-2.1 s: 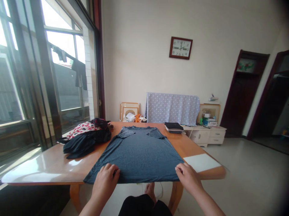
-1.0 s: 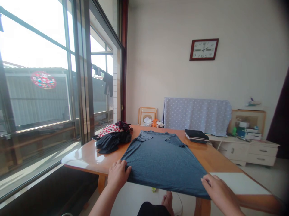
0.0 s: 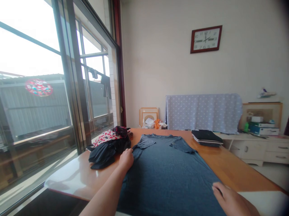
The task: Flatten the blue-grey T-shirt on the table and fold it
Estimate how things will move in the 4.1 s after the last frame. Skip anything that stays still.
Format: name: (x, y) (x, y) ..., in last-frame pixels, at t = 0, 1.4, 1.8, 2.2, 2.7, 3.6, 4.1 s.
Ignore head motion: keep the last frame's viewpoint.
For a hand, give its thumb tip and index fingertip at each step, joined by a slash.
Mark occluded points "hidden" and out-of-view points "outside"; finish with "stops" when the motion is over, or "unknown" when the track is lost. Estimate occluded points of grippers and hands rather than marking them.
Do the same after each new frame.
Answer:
left hand: (132, 155)/(133, 152) (142, 155)/(139, 153) (142, 155)/(139, 153) (142, 155)/(139, 153) (141, 155)/(139, 153) (141, 156)/(139, 154) (141, 156)/(138, 157)
right hand: (215, 190)/(214, 191) (217, 186)/(215, 187) (222, 184)/(219, 186) (224, 186)/(222, 189) (219, 184)/(217, 186) (220, 188)/(217, 191) unknown

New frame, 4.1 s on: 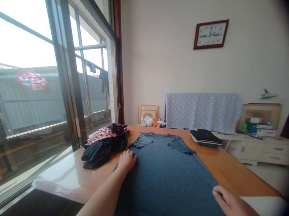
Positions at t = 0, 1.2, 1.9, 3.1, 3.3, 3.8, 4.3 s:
blue-grey T-shirt: (163, 172) (164, 176) (162, 156) (163, 160) (164, 161) (166, 184) (163, 186)
left hand: (137, 156)/(134, 157) (138, 153)/(134, 153) (143, 134)/(143, 131) (145, 135)/(146, 135) (145, 137)/(146, 136) (137, 156)/(139, 155) (128, 184)/(131, 181)

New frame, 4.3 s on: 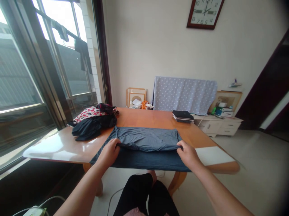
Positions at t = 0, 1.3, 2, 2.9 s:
left hand: (118, 146)/(121, 144) (124, 159)/(127, 155) (127, 159)/(128, 158) (118, 151)/(118, 152)
right hand: (180, 149)/(177, 146) (175, 161)/(172, 160) (171, 160)/(168, 155) (174, 160)/(173, 163)

